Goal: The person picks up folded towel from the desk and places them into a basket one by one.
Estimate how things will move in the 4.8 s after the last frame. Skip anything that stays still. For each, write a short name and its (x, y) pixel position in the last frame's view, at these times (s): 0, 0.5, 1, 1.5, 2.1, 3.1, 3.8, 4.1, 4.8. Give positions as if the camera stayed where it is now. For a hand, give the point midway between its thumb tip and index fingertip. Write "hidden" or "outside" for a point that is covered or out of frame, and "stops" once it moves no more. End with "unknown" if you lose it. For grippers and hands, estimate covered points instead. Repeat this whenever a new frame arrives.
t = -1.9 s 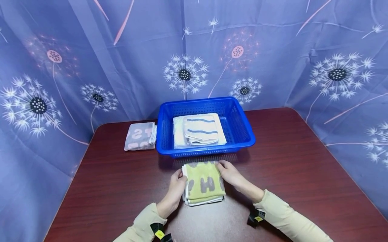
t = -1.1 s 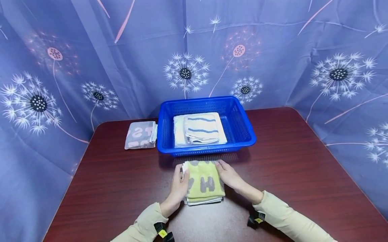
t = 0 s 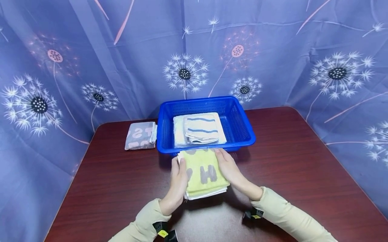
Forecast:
folded yellow-green towel with gray letters: (203, 173) (204, 167) (203, 164) (202, 160) (202, 152) (199, 138) (197, 131) (198, 130) (198, 126)
left hand: (186, 157) (186, 152) (185, 150) (184, 146) (184, 139) (182, 126) (180, 119) (181, 119) (183, 117)
right hand: (216, 152) (217, 145) (216, 143) (215, 140) (214, 134) (212, 124) (212, 121) (213, 121) (212, 117)

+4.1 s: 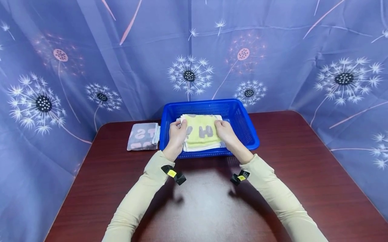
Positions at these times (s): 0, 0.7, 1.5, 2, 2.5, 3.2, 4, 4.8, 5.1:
left hand: (185, 120) (186, 119) (187, 119) (191, 121) (194, 120) (186, 124) (183, 131) (152, 128) (148, 131)
right hand: (217, 123) (216, 119) (218, 118) (215, 121) (218, 121) (223, 120) (227, 128) (229, 138) (229, 139)

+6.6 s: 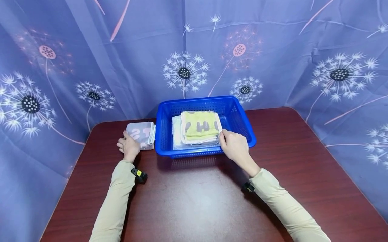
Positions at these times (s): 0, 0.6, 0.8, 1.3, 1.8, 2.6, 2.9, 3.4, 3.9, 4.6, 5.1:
folded gray towel with pink letters: (140, 136) (140, 138) (140, 139) (139, 142) (140, 145) (140, 151) (139, 154) (140, 158) (141, 161) (144, 165) (146, 169)
left hand: (131, 138) (132, 140) (132, 141) (131, 143) (130, 145) (129, 149) (129, 151) (130, 158) (130, 160) (132, 164) (134, 169)

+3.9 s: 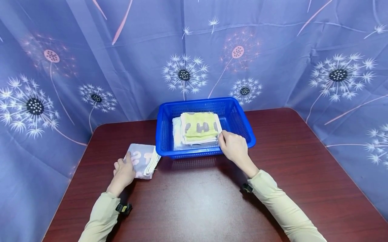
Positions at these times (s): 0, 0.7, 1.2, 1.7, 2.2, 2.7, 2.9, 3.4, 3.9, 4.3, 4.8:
folded gray towel with pink letters: (142, 161) (144, 166) (147, 169) (148, 173) (151, 176) (154, 180) (156, 181) (159, 184) (165, 186) (170, 188) (176, 190)
left hand: (131, 161) (133, 165) (134, 170) (135, 172) (139, 175) (142, 178) (144, 179) (147, 181) (153, 184) (156, 183) (161, 176)

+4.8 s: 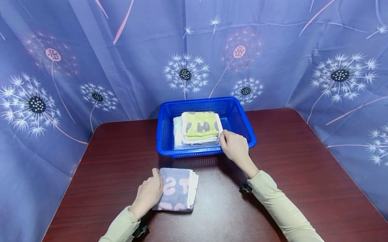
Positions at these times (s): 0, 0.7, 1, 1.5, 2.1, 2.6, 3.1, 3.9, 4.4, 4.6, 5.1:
folded gray towel with pink letters: (176, 190) (192, 191) (196, 191) (203, 192) (207, 191) stops
left hand: (161, 175) (176, 176) (181, 177) (188, 176) (190, 176) (187, 178) (188, 185) (190, 186) (189, 187) (189, 188) (194, 182)
right hand: (226, 138) (226, 138) (226, 138) (226, 138) (226, 137) (230, 135) (221, 156) (225, 172) (221, 175) stops

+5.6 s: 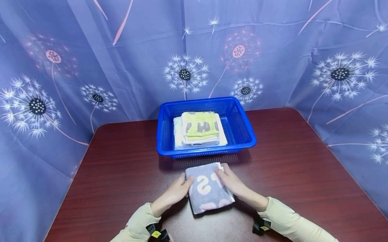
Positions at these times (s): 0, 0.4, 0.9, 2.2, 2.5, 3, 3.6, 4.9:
folded gray towel with pink letters: (209, 188) (207, 186) (206, 185) (204, 171) (204, 168) (203, 160) (203, 149) (202, 133)
left hand: (195, 179) (188, 169) (185, 167) (186, 156) (186, 153) (185, 147) (187, 136) (187, 124)
right hand: (219, 169) (220, 166) (218, 165) (218, 151) (217, 147) (216, 140) (217, 130) (218, 118)

